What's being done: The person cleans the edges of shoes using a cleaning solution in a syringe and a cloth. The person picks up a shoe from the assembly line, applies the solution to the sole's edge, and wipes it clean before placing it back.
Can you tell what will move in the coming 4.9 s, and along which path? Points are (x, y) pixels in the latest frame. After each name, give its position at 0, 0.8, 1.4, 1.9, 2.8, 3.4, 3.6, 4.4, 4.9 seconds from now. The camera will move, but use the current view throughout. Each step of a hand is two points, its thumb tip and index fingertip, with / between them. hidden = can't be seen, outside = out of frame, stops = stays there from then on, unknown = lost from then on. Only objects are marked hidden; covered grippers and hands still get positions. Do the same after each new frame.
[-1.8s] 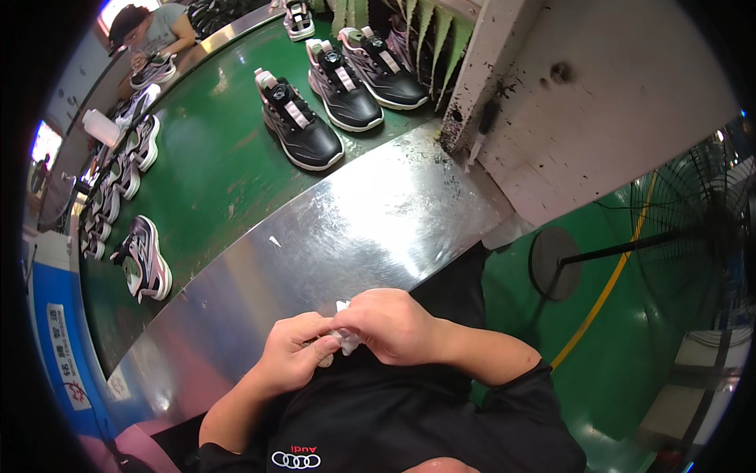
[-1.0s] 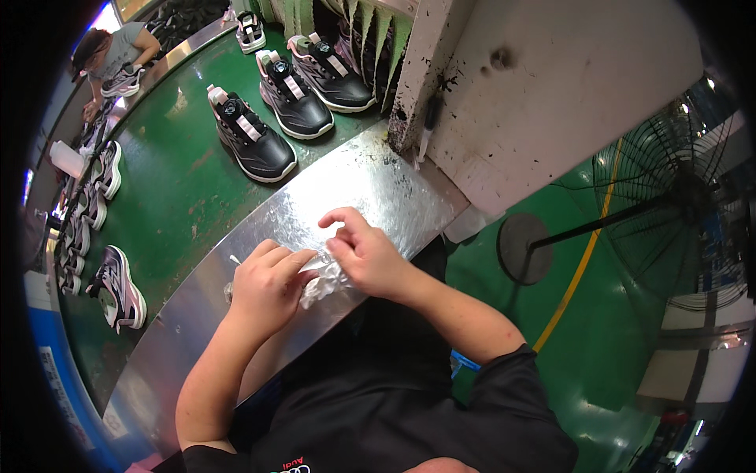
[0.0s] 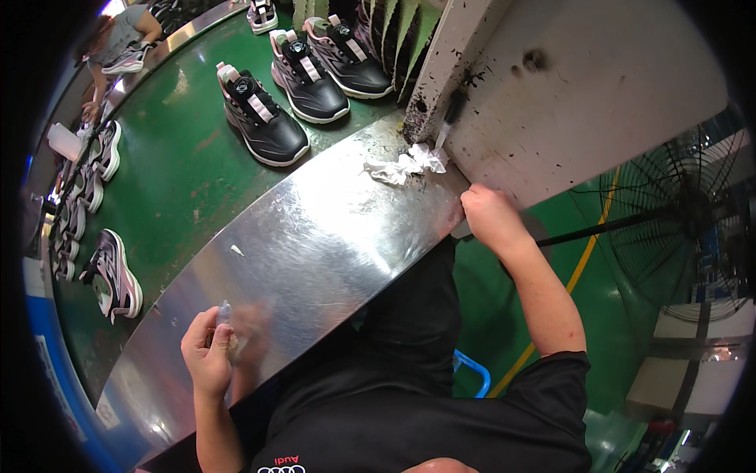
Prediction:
crumpled white cloth: (405, 164) (405, 164) (397, 171) (382, 180) (382, 180) (382, 180) (382, 180) (381, 180) (381, 158)
clear plastic syringe: (228, 329) (196, 343) (162, 353) (204, 346) (235, 350) (239, 344) (243, 346) (205, 338) (206, 339)
small white nozzle tip: (236, 250) (236, 250) (236, 250) (236, 250) (257, 333) (286, 323) (292, 324) (215, 311) (214, 310)
left hand: (222, 325)/(219, 306) (187, 336)/(186, 317) (142, 343)/(148, 322) (192, 336)/(196, 319) (244, 353)/(231, 331) (271, 340)/(264, 320) (276, 343)/(268, 326) (210, 339)/(204, 324) (213, 337)/(207, 323)
right hand: (473, 207)/(471, 208) (312, 116)/(315, 114) (421, 183)/(411, 173) (289, 239)/(285, 234) (268, 330)/(264, 323) (307, 321)/(308, 317) (308, 318)/(310, 316) (404, 193)/(394, 166) (409, 170)/(409, 170)

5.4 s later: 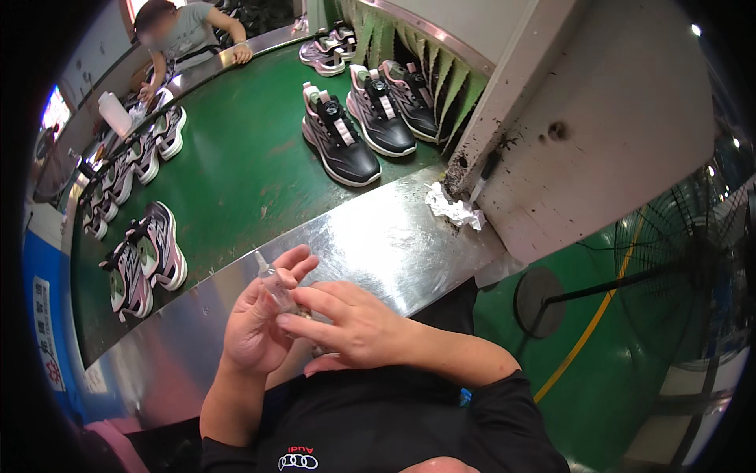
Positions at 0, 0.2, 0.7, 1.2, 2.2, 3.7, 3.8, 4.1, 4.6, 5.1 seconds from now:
clear plastic syringe: (285, 299) (282, 296) (305, 290) (342, 238) (420, 229) (403, 275) (403, 275) (404, 278) (409, 277) (407, 271)
small white nozzle tip: (260, 259) (261, 247) (288, 230) (339, 179) (456, 153) (449, 228) (450, 227) (457, 228) (457, 222) (448, 216)
black and pink sneaker: (162, 246) (162, 246) (162, 246) (162, 246) (175, 261) (211, 291) stops
left hand: (264, 290)/(291, 286) (265, 275)/(294, 287) (282, 260)/(308, 286) (220, 248)/(241, 216) (167, 285)/(159, 270) (344, 285)/(347, 300) (343, 286)/(346, 301) (335, 294)/(330, 317) (281, 294)/(291, 299) (172, 291)/(174, 290)
right hand: (310, 366)/(285, 319) (305, 370)/(274, 324) (323, 351)/(293, 319) (335, 285)/(320, 273) (373, 295)/(399, 255) (371, 300)/(356, 322) (371, 301)/(357, 322) (364, 306)/(359, 328) (352, 313)/(366, 324) (358, 312)/(363, 318)

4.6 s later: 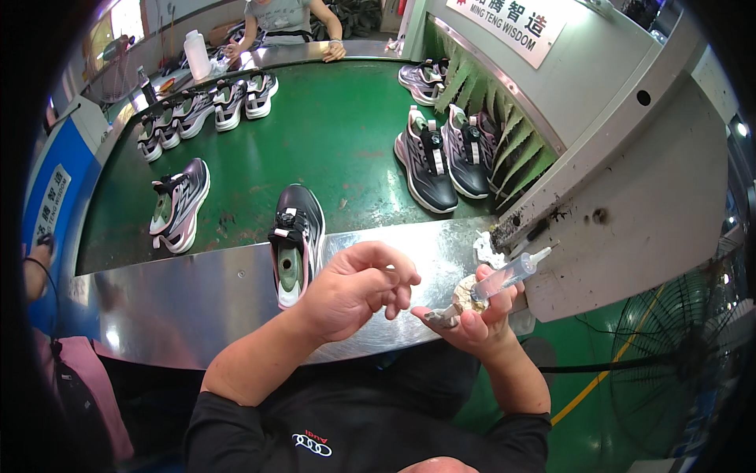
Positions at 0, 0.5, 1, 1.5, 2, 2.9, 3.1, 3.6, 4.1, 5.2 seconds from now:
clear plastic syringe: (489, 287) (488, 283) (480, 272) (481, 268) (475, 276) (456, 327) (455, 320) (447, 323) (461, 330) (340, 318)
small white nozzle tip: (541, 254) (529, 249) (511, 235) (506, 231) (495, 234) (456, 285) (455, 276) (446, 282) (438, 293) (279, 281)
black and pink sneaker: (298, 242) (298, 242) (298, 242) (298, 242) (298, 242) (278, 257) (284, 257) (318, 252) (283, 277) (278, 318)
left hand: (389, 272)/(398, 278) (264, 235)/(265, 236) (236, 217)/(245, 217) (245, 227)/(243, 224) (235, 222)/(243, 219) (251, 195)/(259, 204) (263, 190)/(274, 207) (269, 185)/(280, 179) (246, 234)/(271, 219) (266, 319)/(269, 261)
right hand: (424, 309)/(458, 312) (432, 308)/(455, 307) (434, 303)/(456, 294) (447, 293)/(457, 290) (450, 296)/(448, 296) (444, 372)/(456, 309) (443, 363)/(451, 306) (437, 373)/(444, 311) (481, 389)/(467, 317) (491, 377)/(344, 290)

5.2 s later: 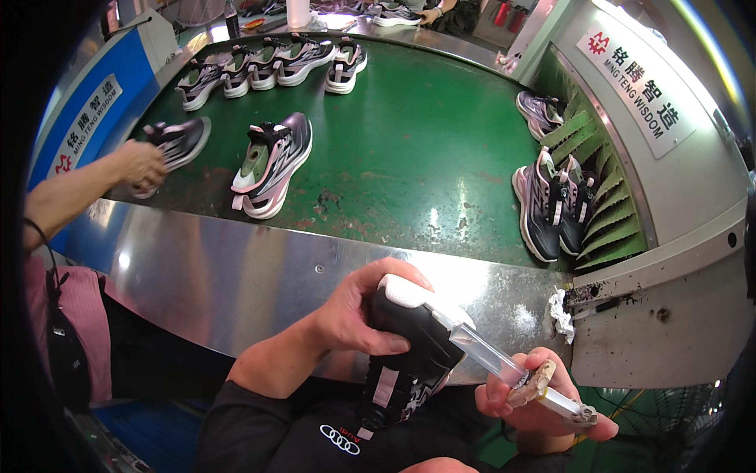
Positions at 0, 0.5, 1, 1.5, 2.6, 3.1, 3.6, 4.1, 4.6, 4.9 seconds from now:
clear plastic syringe: (514, 375) (514, 375) (510, 375) (496, 366) (462, 399) (460, 413) (457, 417) (458, 407) (449, 393) (442, 394)
small white nozzle tip: (443, 320) (444, 318) (450, 318) (447, 313) (427, 350) (425, 366) (426, 370) (434, 361) (437, 346) (430, 346)
black and pink sneaker: (411, 349) (409, 347) (404, 337) (391, 321) (381, 309) (381, 310) (379, 311) (367, 313) (329, 315) (320, 317)
left hand: (405, 351)/(420, 288) (403, 349)/(418, 283) (391, 334)/(406, 267) (373, 289)/(394, 238) (345, 234)/(373, 225) (349, 227)/(378, 223) (346, 218)/(373, 220) (322, 224)/(345, 227) (256, 270)/(274, 263) (240, 289)/(256, 281)
right hand: (616, 430)/(532, 354) (615, 428)/(534, 358) (601, 433)/(528, 361) (576, 430)/(508, 355) (525, 469)/(469, 391) outside/(465, 408) outside/(462, 411) (497, 471)/(457, 404) (470, 462)/(448, 388) (461, 463)/(441, 389)

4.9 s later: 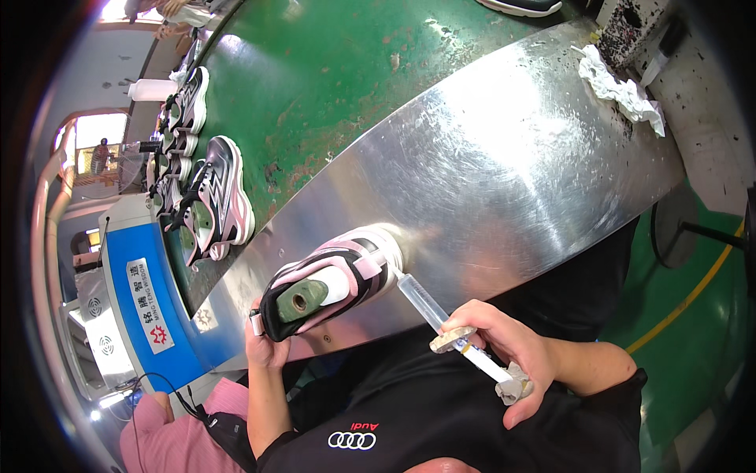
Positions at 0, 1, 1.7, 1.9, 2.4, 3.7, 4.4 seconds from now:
clear plastic syringe: (449, 330) (440, 362) (442, 361) (460, 390) (537, 446) (523, 389) (516, 371)
small white nozzle tip: (397, 271) (391, 300) (386, 302) (401, 330) (487, 352) (539, 298) (537, 287)
black and pink sneaker: (327, 281) (339, 304) (340, 287) (339, 283) (355, 270) (376, 230) (373, 220)
left hand: (257, 308)/(267, 291) (295, 363)/(296, 327) (362, 377)/(386, 316) (372, 370)/(403, 315) (442, 340)/(469, 301) (470, 284)/(493, 238) (459, 273)/(490, 232)
right hand: (501, 427)/(443, 323) (482, 453)/(436, 355) outside/(442, 350) outside/(458, 372) outside/(536, 434) (478, 459)/(499, 417) (479, 425)/(492, 398)

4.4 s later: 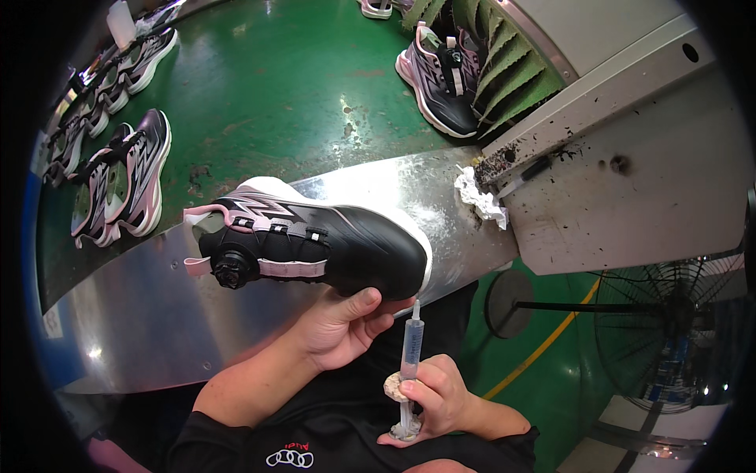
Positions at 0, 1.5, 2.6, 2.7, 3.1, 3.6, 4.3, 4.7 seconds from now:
clear plastic syringe: (409, 371) (436, 241) (451, 258) (450, 263) (455, 270) (445, 281) (348, 333) (341, 334)
small white nozzle tip: (417, 309) (462, 192) (445, 212) (443, 218) (419, 220) (369, 226) (223, 272) (215, 272)
black and pink sneaker: (313, 242) (400, 75) stops
black and pink sneaker: (139, 175) (139, 175) (225, 246) (235, 250) (243, 243) (237, 277) (256, 312) (255, 315)
left hand: (371, 290)/(389, 269) (330, 169)/(336, 186) (221, 336)/(179, 264) (191, 297)/(169, 236) (211, 174)/(211, 185) (183, 255)/(199, 186) (224, 330)/(201, 236) (224, 333)/(201, 236)
right hand: (382, 433)/(402, 385) (393, 290)/(442, 238) (439, 323)/(454, 245) (443, 325)/(455, 247) (470, 332)/(458, 252) (564, 354)/(444, 245) (587, 370)/(345, 300) (581, 372)/(341, 301)

